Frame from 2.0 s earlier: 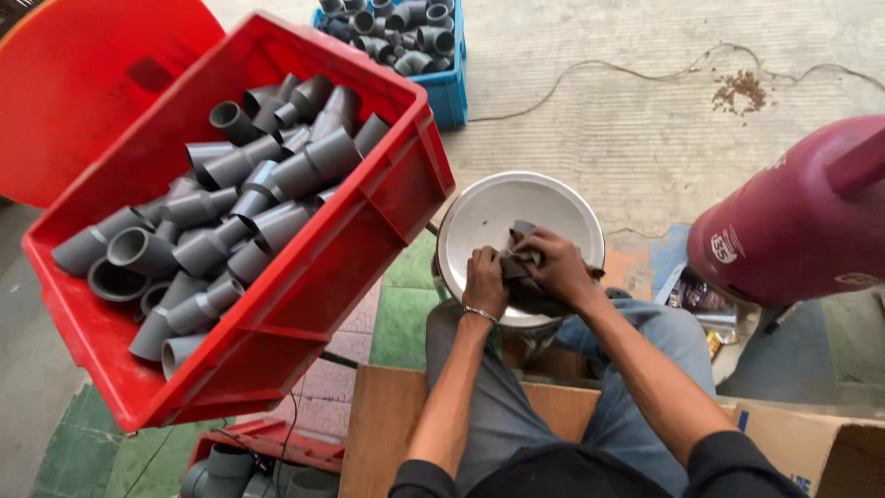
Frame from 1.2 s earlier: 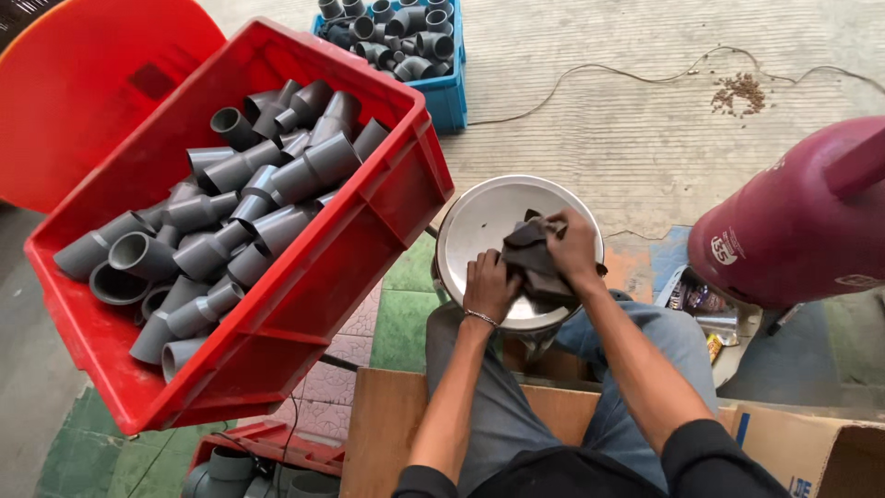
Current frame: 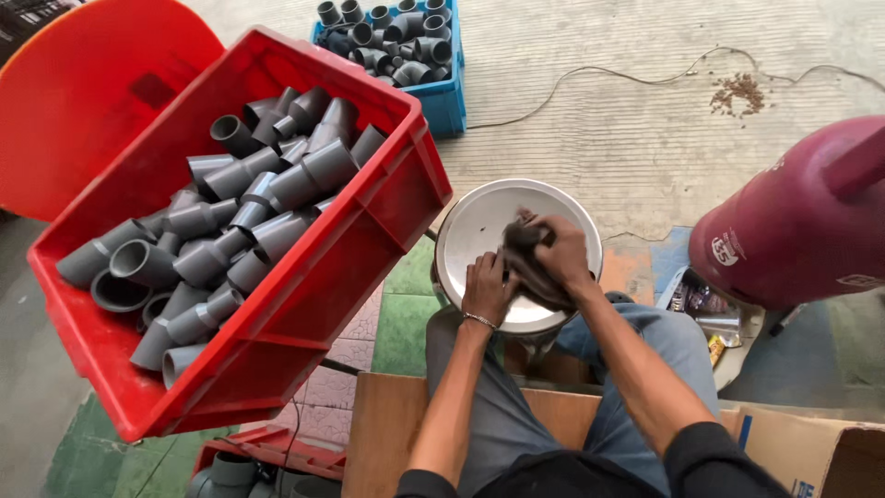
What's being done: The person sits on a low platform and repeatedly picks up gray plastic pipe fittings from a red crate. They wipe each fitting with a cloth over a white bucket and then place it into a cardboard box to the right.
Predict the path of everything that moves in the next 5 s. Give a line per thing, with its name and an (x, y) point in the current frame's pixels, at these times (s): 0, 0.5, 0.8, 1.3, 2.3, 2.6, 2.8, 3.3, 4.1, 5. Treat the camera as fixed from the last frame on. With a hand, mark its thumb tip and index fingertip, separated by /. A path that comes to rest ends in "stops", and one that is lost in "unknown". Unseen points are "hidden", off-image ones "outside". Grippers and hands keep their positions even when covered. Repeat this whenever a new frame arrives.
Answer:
dark brown cloth rag: (530, 257) (527, 278) (537, 232) stops
gray plastic pipe fitting: hidden (510, 249) (503, 255) (487, 267) (358, 111) (350, 112) (348, 120) (364, 111) (783, 279) hidden
left hand: (514, 274)/(505, 252) (509, 274)/(503, 260) (502, 276)/(492, 256) (481, 279)/(475, 263) (357, 133)/(344, 106) (346, 134)/(336, 114) (352, 138)/(340, 121) (362, 122)/(356, 120) (781, 290)/(767, 284) outside
right hand: (539, 242)/(529, 223) (533, 264)/(517, 245) (541, 209)/(544, 189) (504, 282)/(488, 257) (382, 121)/(365, 101) (373, 120)/(351, 106) (367, 113)/(360, 113) (385, 122)/(382, 122) (787, 306)/(801, 308) outside

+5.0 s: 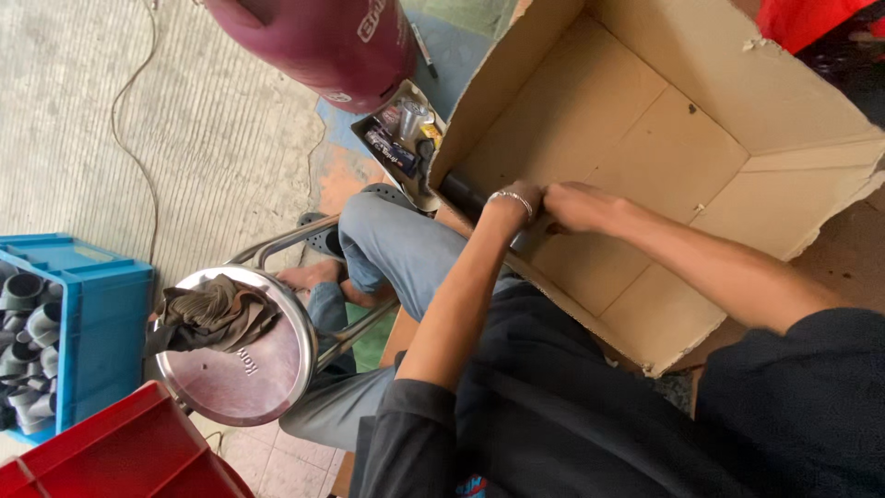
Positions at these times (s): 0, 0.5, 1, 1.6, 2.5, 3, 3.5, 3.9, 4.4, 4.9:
dark brown cloth rag: (216, 314) (216, 314) (216, 314) (216, 314) (229, 309) (259, 317) (269, 335) (282, 338) (293, 355) (251, 332)
gray plastic pipe fitting: hidden hidden (537, 149) (286, 254) (241, 364) (235, 358) (251, 360) (240, 362) (245, 360) (246, 356)
left hand: (535, 214)/(534, 210) (534, 222)/(539, 214) (545, 176)/(521, 145) (306, 263)/(275, 273) (250, 366)/(241, 371) (240, 363)/(215, 361) (228, 370)/(214, 356) (229, 372)/(216, 360) (229, 370)/(220, 357) (226, 365)/(221, 349)
right hand: (535, 215)/(551, 224) (547, 207)/(555, 220) (546, 154)/(533, 153) (309, 235)/(276, 239) (235, 329)/(188, 311) (258, 331)/(228, 326) (280, 357)/(235, 357) (288, 350)/(251, 352) (312, 357)/(268, 368) (245, 343)/(211, 354)

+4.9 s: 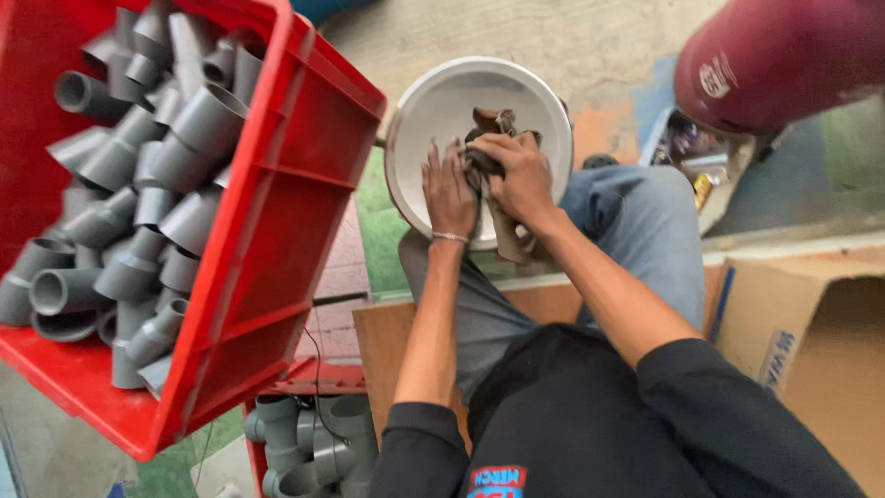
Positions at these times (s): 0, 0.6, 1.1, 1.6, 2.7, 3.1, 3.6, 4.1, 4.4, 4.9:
dark brown cloth rag: (498, 166) (501, 206) (491, 148) (493, 155) (505, 167) (506, 184) (507, 191) (510, 188) (507, 179) (513, 164)
right hand: (493, 170)/(470, 145) (505, 227)/(486, 202) (467, 167)/(464, 151) (480, 181)/(470, 164) (495, 173)/(485, 151) (494, 201)/(482, 179) (502, 204)/(483, 188) (506, 209)/(489, 195) (497, 194)/(484, 178) (504, 166)/(498, 149)

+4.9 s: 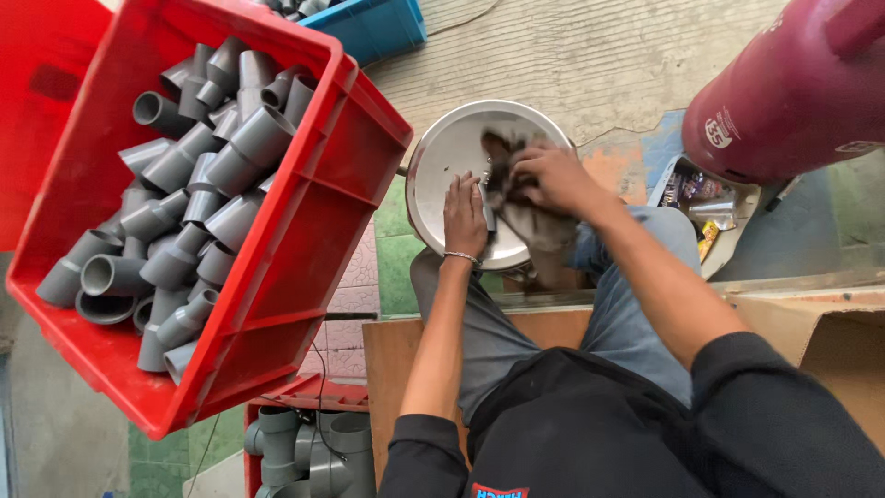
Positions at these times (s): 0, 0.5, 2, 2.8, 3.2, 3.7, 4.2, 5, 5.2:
dark brown cloth rag: (526, 194) (515, 169) (522, 166) (526, 202) (523, 207) (519, 223) (525, 171) (499, 175) (486, 174)
left hand: (477, 191)/(479, 179) (476, 192)/(477, 184) (470, 190)/(473, 178) (482, 189)/(480, 175) (475, 197)/(479, 186) (477, 195)/(477, 185) (477, 185)/(485, 173) (489, 224)/(476, 190) (480, 223)/(471, 199)
right hand: (517, 194)/(512, 178) (511, 188)/(492, 180) (493, 183)/(483, 180) (501, 224)/(497, 204) (498, 236)/(495, 225) (499, 243)/(496, 232) (503, 181)/(499, 169) (490, 197)/(481, 192) (470, 206)/(462, 205)

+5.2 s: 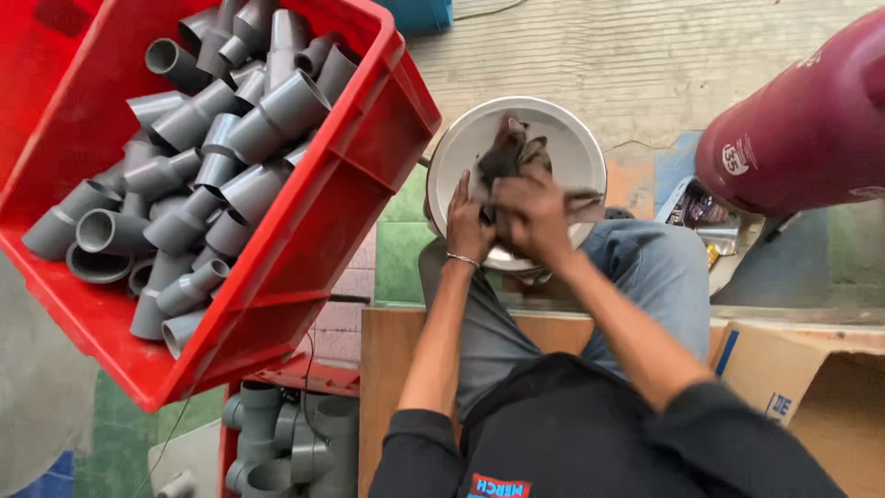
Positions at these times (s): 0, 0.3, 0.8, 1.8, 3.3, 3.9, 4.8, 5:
dark brown cloth rag: (516, 172) (523, 159) (516, 180) (542, 176) (531, 189) (534, 183) (535, 169) (531, 173)
gray plastic pipe fitting: (488, 213) (495, 207) (483, 218) (505, 206) hidden hidden (499, 207) (500, 207)
left hand: (495, 219)/(489, 194) (503, 224)/(496, 186) (494, 211)/(485, 196) (507, 229)/(500, 193) (497, 233)/(505, 221) (508, 227)/(499, 209) (504, 216)/(499, 196) (498, 217)/(501, 201)
right hand: (495, 202)/(486, 200) (506, 187)/(505, 180) (498, 220)/(483, 216) (529, 187)/(516, 183) (519, 224)/(512, 206) (523, 229)/(517, 196) (544, 216)/(508, 181) (527, 225)/(515, 187)

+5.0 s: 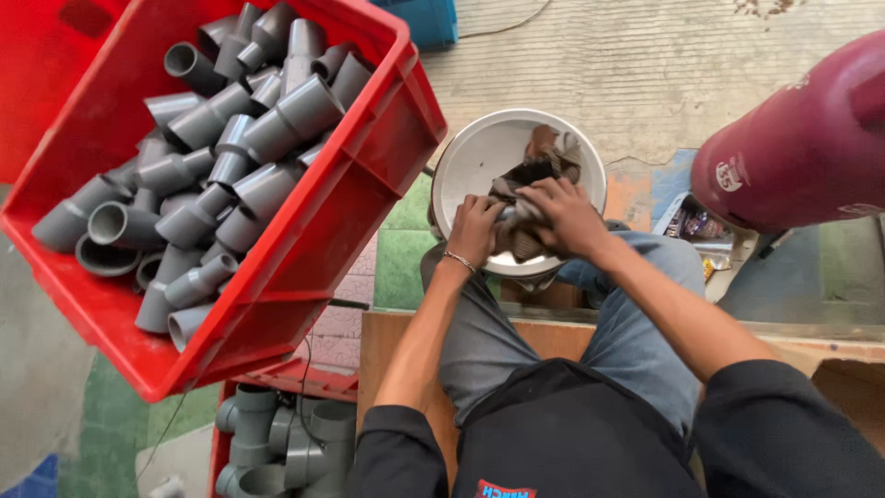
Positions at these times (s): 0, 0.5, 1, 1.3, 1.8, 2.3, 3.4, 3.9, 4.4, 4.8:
dark brown cloth rag: (536, 180) (535, 187) (535, 196) (535, 180) (572, 185) (562, 218) (546, 201) (541, 205) (535, 214) (538, 187)
gray plastic pipe fitting: (505, 213) (505, 214) (506, 220) (506, 223) (526, 227) (521, 221) (509, 227) (501, 228) (495, 223) (477, 232)
left hand: (503, 223)/(506, 208) (490, 238)/(502, 213) (496, 235)/(506, 216) (516, 234)/(511, 218) (522, 215)/(520, 190) (522, 227)/(512, 194) (514, 244)/(507, 214) (514, 241)/(506, 219) (497, 242)/(504, 217) (486, 249)/(477, 221)
right hand: (531, 230)/(521, 193) (549, 231)/(521, 194) (546, 231)/(524, 196) (554, 187)/(548, 163) (579, 181)/(579, 171) (544, 247)/(539, 230) (531, 219)/(530, 211) (537, 215)/(519, 207) (527, 216)/(514, 207) (514, 228)/(492, 174)

